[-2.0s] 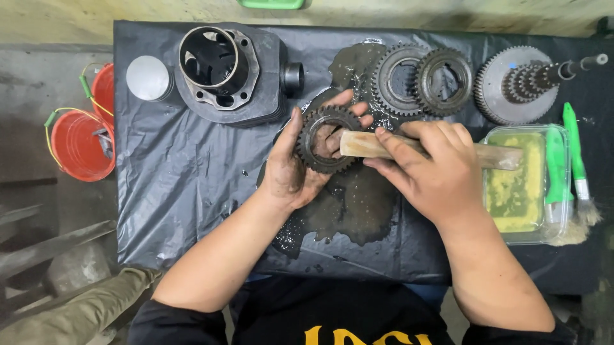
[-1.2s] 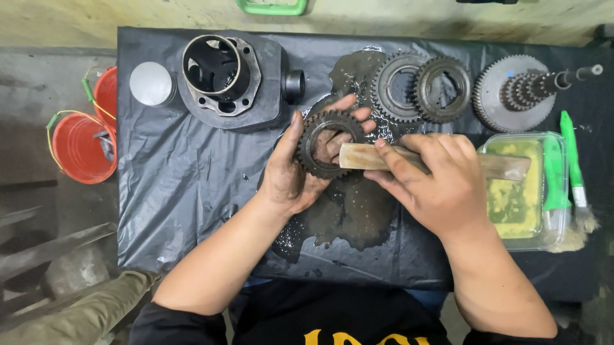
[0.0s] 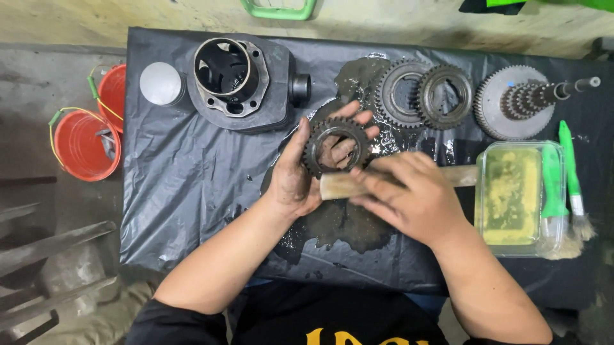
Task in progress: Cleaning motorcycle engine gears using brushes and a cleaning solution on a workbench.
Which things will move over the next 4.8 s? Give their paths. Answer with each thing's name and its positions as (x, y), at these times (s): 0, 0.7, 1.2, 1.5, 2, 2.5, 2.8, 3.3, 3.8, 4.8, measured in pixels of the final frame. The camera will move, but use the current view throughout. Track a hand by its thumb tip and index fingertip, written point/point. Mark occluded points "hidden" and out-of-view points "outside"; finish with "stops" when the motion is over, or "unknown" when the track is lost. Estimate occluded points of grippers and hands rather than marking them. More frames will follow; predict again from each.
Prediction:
small dark ring gear: (337, 149) (338, 151) (338, 152) (335, 149) (341, 159) (352, 174) (345, 164) (346, 162) (340, 161) (367, 146)
wooden wire brush: (399, 180) (417, 174) (423, 168) (427, 168) (421, 171) (416, 170) (420, 171) (434, 158) (428, 175) (428, 138)
left hand: (303, 117)/(356, 105) (305, 120)/(355, 107) (312, 124)/(360, 112) (307, 121)/(355, 106) (318, 130)/(364, 115) (337, 142)/(383, 134) (321, 133)/(370, 121) (316, 131)/(366, 118) (314, 131)/(354, 123) (335, 125)/(381, 122)
right hand: (360, 195)/(365, 169) (372, 179)/(384, 157) (380, 162)/(392, 137) (381, 164)/(392, 138) (376, 167)/(390, 141) (377, 167)/(394, 144) (381, 165)/(394, 140) (419, 151)/(437, 129) (445, 140)/(430, 129) (428, 147)/(439, 113)

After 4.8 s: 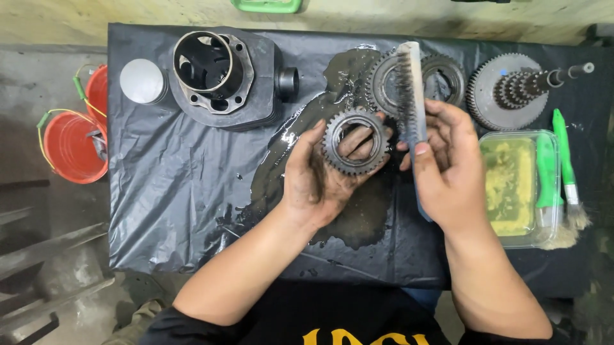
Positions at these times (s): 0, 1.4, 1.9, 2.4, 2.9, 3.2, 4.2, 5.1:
small dark ring gear: (356, 142) (344, 140) (336, 135) (336, 140) (346, 146) (345, 143) (344, 152) (339, 148)
wooden wire brush: (417, 132) (402, 133) (394, 132) (392, 132) (406, 138) (412, 140) (423, 115) (413, 120)
left hand: (322, 122)/(369, 117) (318, 114)/(355, 108) (314, 107)/(358, 123) (314, 110)/(356, 115) (331, 118)/(369, 125) (325, 117)/(367, 118) (333, 134)/(371, 127) (324, 127)/(364, 124)
right hand: (417, 141)/(428, 106) (405, 146)/(398, 133) (395, 142)/(385, 124) (391, 141)/(376, 130) (409, 145)/(411, 124) (405, 150)/(410, 128) (370, 162)/(401, 116) (364, 172)/(391, 120)

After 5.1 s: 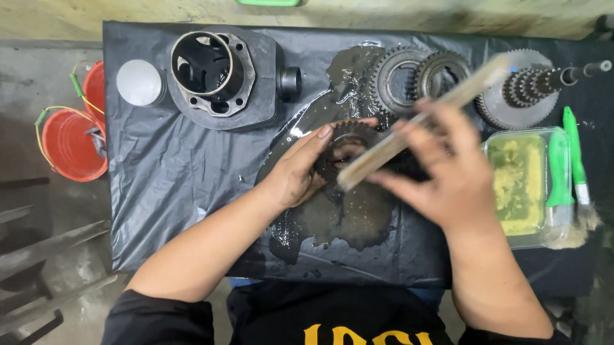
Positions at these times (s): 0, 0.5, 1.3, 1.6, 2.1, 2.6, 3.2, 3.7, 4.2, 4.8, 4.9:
wooden wire brush: (424, 122) (412, 130) (408, 132) (411, 134) (444, 118) (406, 136) (444, 117) (436, 118) (440, 121) (409, 137) (441, 124)
left hand: (332, 129)/(372, 125) (340, 134)/(378, 130) (338, 129)/(377, 128) (338, 129)/(377, 129) (341, 132)/(382, 134) (338, 132)/(377, 129) (331, 125)/(373, 119) (332, 125)/(374, 121) (333, 128)/(377, 126) (338, 134)/(377, 131) (340, 132)/(379, 130)
right hand: (372, 175)/(402, 122) (365, 186)/(391, 135) (366, 180)/(392, 130) (368, 188)/(392, 135) (380, 166)/(419, 117) (362, 186)/(389, 138) (367, 171)/(405, 126) (369, 173)/(407, 122) (373, 167)/(412, 119) (363, 189)/(389, 137) (376, 170)/(414, 122)

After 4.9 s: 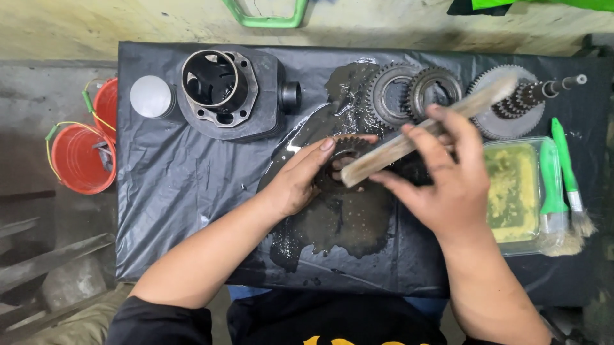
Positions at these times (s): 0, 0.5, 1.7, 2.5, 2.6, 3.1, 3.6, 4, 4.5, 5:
wooden wire brush: (428, 132) (406, 142) (397, 152) (399, 150) (398, 148) (425, 135) (391, 152) (388, 158) (405, 147) (426, 138)
right hand: (370, 177)/(403, 130) (363, 195)/(389, 145) (354, 198)/(379, 151) (351, 194)/(381, 147) (352, 195)/(379, 146) (380, 172)/(401, 131) (361, 194)/(370, 156) (356, 200)/(364, 161) (372, 185)/(387, 144) (376, 177)/(393, 137)

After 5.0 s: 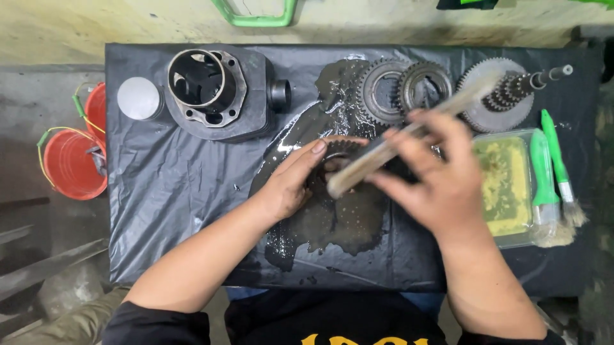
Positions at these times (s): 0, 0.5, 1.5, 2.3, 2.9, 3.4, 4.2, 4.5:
wooden wire brush: (415, 133) (385, 146) (422, 129) (408, 136) (410, 133) (436, 121) (428, 131) (435, 120)
right hand: (367, 173)/(383, 134) (356, 194)/(363, 149) (372, 167)/(391, 129) (362, 181)/(375, 140) (369, 174)/(385, 137) (378, 158)/(404, 122) (371, 169)/(395, 130) (379, 157)/(405, 121)

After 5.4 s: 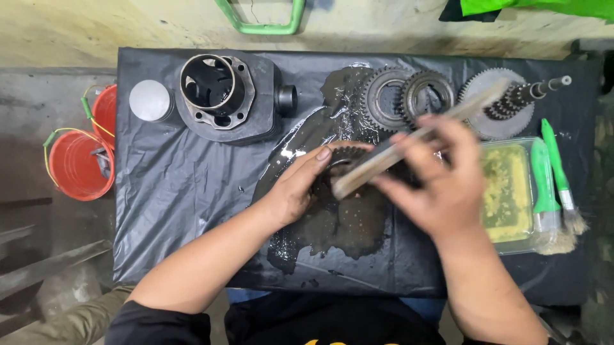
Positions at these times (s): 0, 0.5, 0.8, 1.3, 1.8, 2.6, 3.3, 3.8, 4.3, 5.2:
small dark ring gear: (342, 172) (340, 172) (340, 170) (329, 160) (329, 158) (329, 160) (335, 161) stops
wooden wire brush: (422, 138) (377, 161) (464, 121) (398, 147) (491, 146) (428, 222) stops
narrow green paintbrush: (560, 176) (560, 176) (560, 176) (560, 176) (560, 176) (560, 176) outside (588, 174) (583, 173) outside
left hand: (329, 151)/(368, 149) (327, 151)/(365, 147) (323, 143)/(364, 142) (308, 131)/(351, 128) (307, 128)/(352, 126) (304, 130)/(348, 129) (313, 132)/(354, 131) stops
right hand: (373, 174)/(393, 137) (348, 204)/(351, 169) (408, 147)/(443, 114) (364, 190)/(377, 149) (450, 172)/(489, 153) (501, 184)/(512, 176) outside (561, 175)/(562, 170) (559, 171)/(564, 166) outside

